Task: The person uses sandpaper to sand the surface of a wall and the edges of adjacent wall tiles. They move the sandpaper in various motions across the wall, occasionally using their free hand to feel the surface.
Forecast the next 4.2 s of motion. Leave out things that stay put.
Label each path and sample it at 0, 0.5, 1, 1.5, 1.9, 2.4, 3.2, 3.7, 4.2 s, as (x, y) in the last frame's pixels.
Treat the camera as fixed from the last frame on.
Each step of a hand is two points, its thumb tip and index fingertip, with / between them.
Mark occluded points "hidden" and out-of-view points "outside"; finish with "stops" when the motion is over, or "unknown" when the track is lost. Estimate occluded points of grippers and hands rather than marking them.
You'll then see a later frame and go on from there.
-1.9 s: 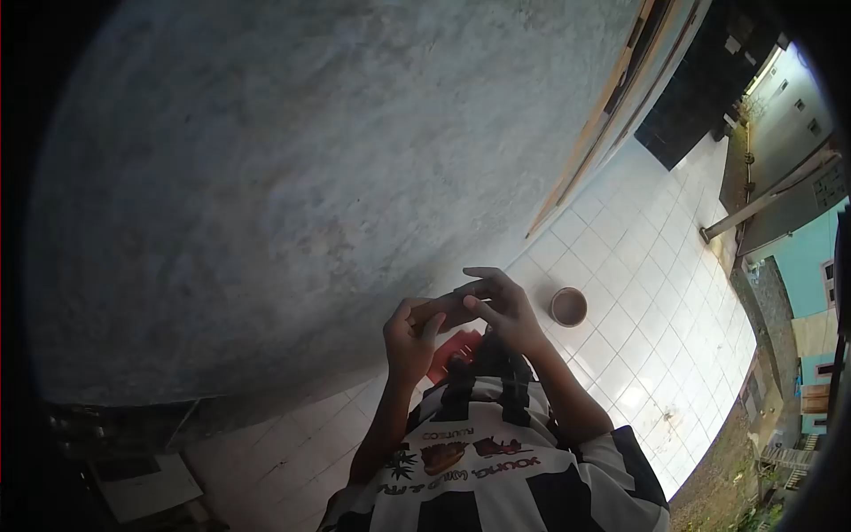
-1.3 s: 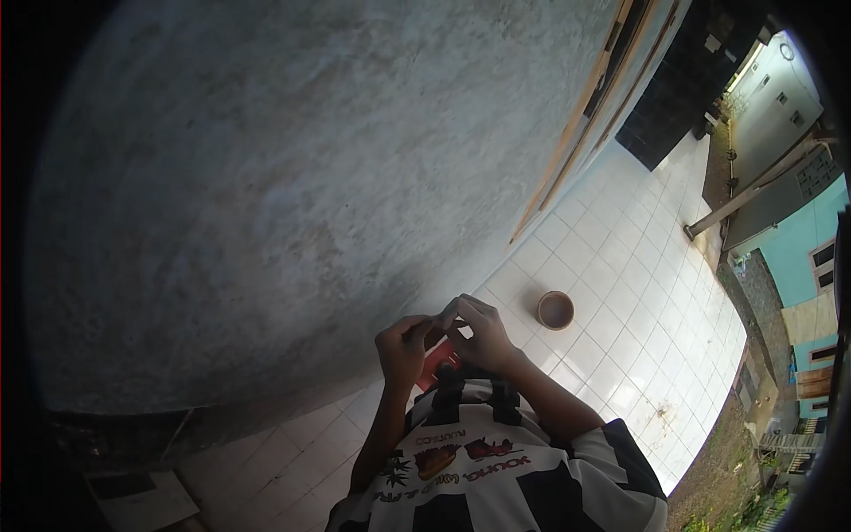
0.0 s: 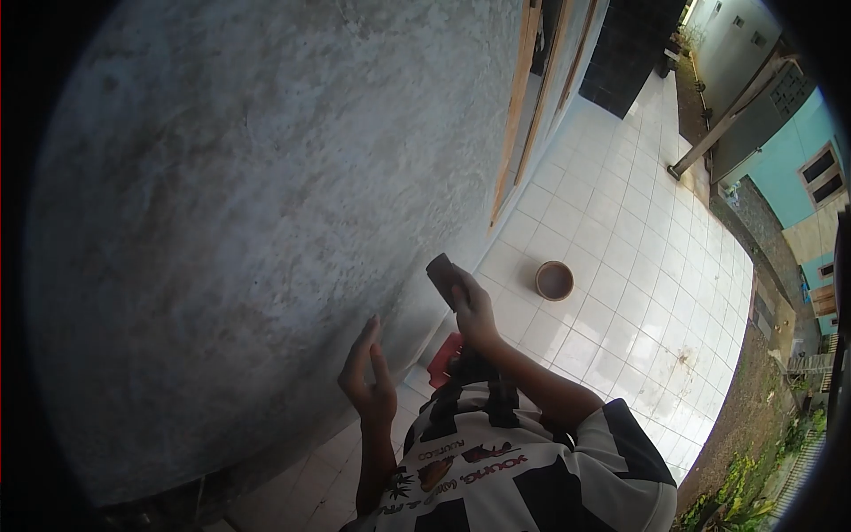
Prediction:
folded brown sandpaper: (444, 279) (447, 201) (460, 195) (483, 183) (483, 184) (452, 208) (413, 337) (261, 479) (248, 422)
left hand: (378, 347)/(373, 323) (334, 333)/(246, 368) (332, 339)/(284, 374) (323, 342)/(287, 372) (323, 340)/(287, 370) (324, 341)/(270, 368) (410, 351)/(399, 331) (275, 477)/(248, 487) (276, 416)/(229, 433)
right hand: (456, 287)/(454, 266) (444, 224)/(464, 182) (455, 208)/(475, 180) (482, 194)/(481, 187) (481, 195)/(486, 178) (459, 238)/(462, 195) (429, 334)/(407, 318) (389, 295)/(372, 274) (320, 313)/(330, 235)

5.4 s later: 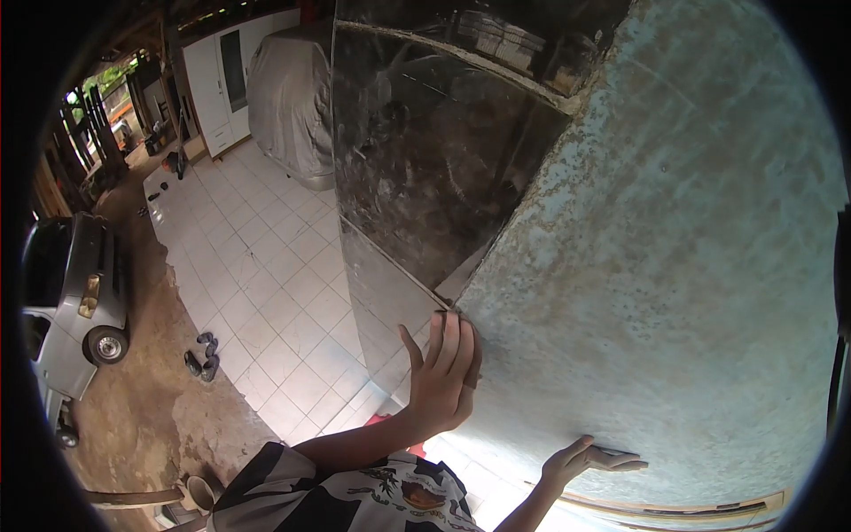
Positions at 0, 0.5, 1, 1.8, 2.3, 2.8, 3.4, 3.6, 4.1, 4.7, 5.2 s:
folded brown sandpaper: (465, 339) (460, 329) (460, 331) (457, 333) (454, 329) (448, 403) (475, 422) (483, 424) (460, 419) (450, 418) (440, 413)
left hand: (467, 371)/(458, 318) (463, 367)/(454, 315) (477, 362)/(447, 313) (473, 359)/(443, 310) (464, 356)/(444, 306) (419, 413)/(449, 379) (454, 420)/(459, 398) (460, 420)/(468, 399) (452, 402)/(465, 394) (450, 412)/(458, 391) (439, 405)/(439, 396)
right hand: (588, 435)/(587, 430) (581, 434)/(621, 438) (580, 433)/(633, 447) (569, 432)/(589, 430) (573, 430)/(598, 430) (494, 461)/(532, 408) (477, 430)/(498, 415) (489, 426)/(508, 419) (457, 446)/(461, 441) (480, 439)/(486, 418) (451, 415)/(460, 418)

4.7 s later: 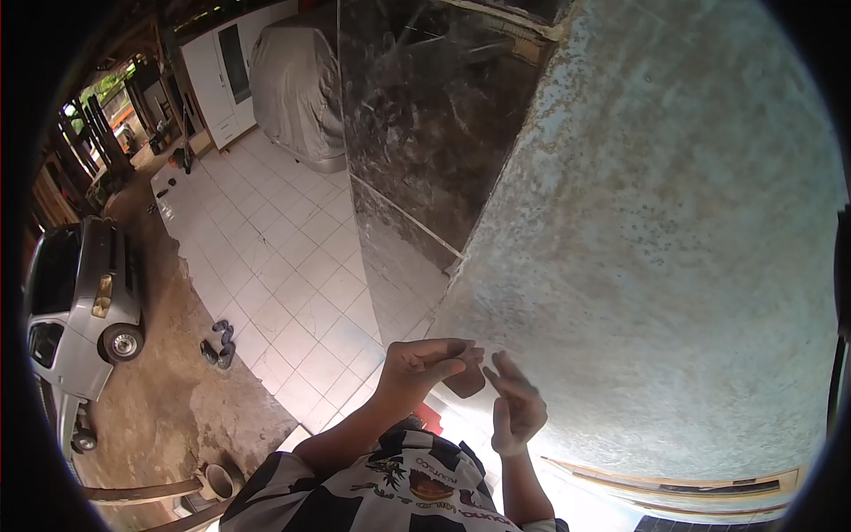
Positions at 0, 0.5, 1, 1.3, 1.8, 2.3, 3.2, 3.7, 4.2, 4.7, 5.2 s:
folded brown sandpaper: (464, 374) (454, 369) (451, 352) (442, 274) (458, 270) (456, 258) (456, 262) (451, 250) (459, 283) (445, 255) (455, 265)
left hand: (464, 366)/(472, 346) (453, 360)/(453, 351) (458, 360)/(461, 339) (443, 286)/(431, 266) (457, 269)/(456, 263) (456, 263)/(450, 264) (454, 262)/(450, 263) (454, 252)/(443, 258) (459, 279)/(455, 280) (453, 256)/(438, 263) (454, 267)/(449, 263)
right hand: (496, 396)/(501, 373) (466, 371)/(474, 375) (463, 361)/(467, 366) (505, 376)/(520, 361) (626, 408)/(645, 409) (624, 406)/(638, 416) (622, 406)/(636, 415) (645, 406)/(674, 410) stops

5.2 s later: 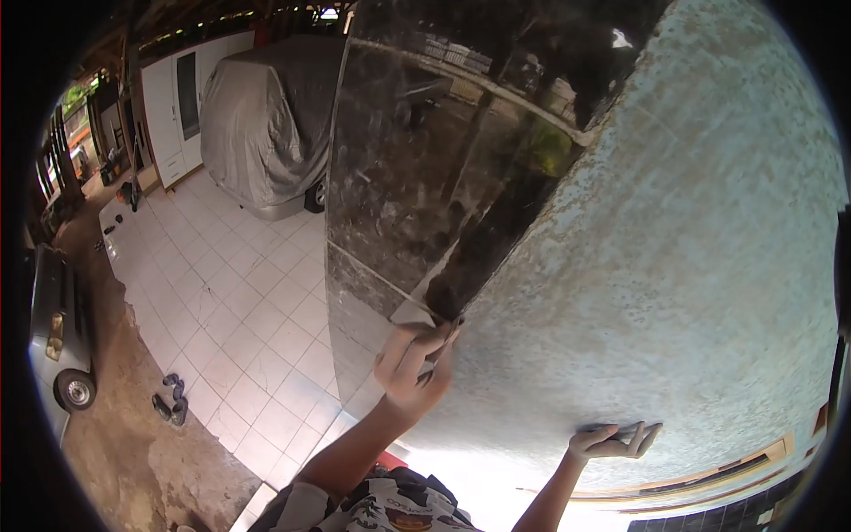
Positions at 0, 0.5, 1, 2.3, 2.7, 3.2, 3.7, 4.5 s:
folded brown sandpaper: (448, 334) (448, 342) (451, 330) (434, 312) (464, 343) (390, 324) (363, 342) (398, 405)
left hand: (446, 335)/(445, 333) (447, 340)/(445, 343) (441, 327)/(442, 331) (437, 313)/(435, 324) (468, 342)/(465, 348) (390, 325)/(366, 312) (379, 361)/(366, 352) (405, 395)/(400, 379)
right hand: (621, 428)/(647, 422) (620, 428)/(648, 422) (621, 427)/(648, 422) (621, 427)/(647, 422) (618, 429)/(641, 425) (619, 431)/(638, 424) (621, 428)/(641, 425) (441, 423)/(445, 413)

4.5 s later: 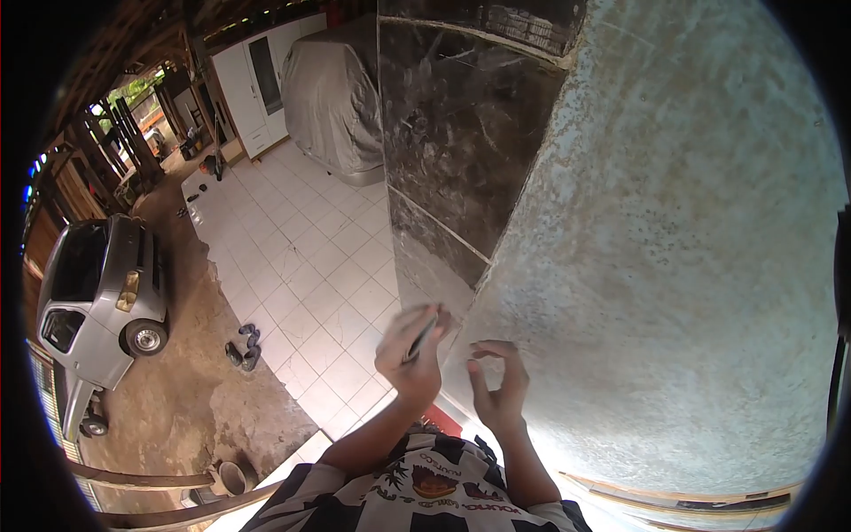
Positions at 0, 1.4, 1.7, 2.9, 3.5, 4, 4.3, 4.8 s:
folded brown sandpaper: (428, 332) (518, 375) (511, 342) (524, 258) (512, 264) (500, 268) (507, 266) (470, 357)
left hand: (438, 324)/(433, 307) (499, 364)/(506, 362) (511, 360)/(510, 347) unknown
right hand: (472, 362)/(478, 353) (495, 384)/(522, 362) (512, 337)/(526, 325) (517, 271)/(520, 276) (520, 278)/(515, 275) (514, 275)/(511, 275) (517, 276)/(516, 278) (472, 353)/(481, 357)

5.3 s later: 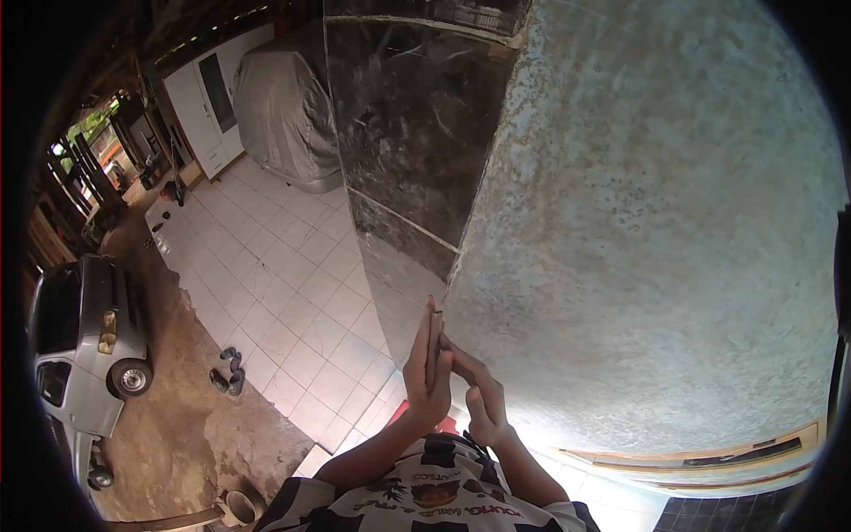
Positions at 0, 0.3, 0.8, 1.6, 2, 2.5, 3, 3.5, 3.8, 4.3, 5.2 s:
folded brown sandpaper: (436, 343) (443, 266) (454, 275) (435, 253) (453, 280) (439, 255) (450, 262) (439, 228) (443, 222) (458, 254) (456, 226)
left hand: (448, 348)/(425, 308) (437, 279)/(430, 247) (472, 292)/(451, 255) (465, 285)/(428, 248) (478, 305)/(442, 269) (467, 292)/(440, 255) (483, 292)/(447, 254) (470, 276)/(443, 230) (477, 272)/(451, 225) (482, 293)/(466, 251) (481, 275)/(462, 231)
right hand: (476, 385)/(457, 347) (599, 406)/(615, 377) (679, 392)/(719, 382) (668, 396)/(707, 391) (669, 396)/(706, 391) (666, 391)/(708, 387) (668, 391)/(707, 388) (669, 395)/(708, 388) (666, 394)/(705, 389) (651, 387)/(700, 386) unknown

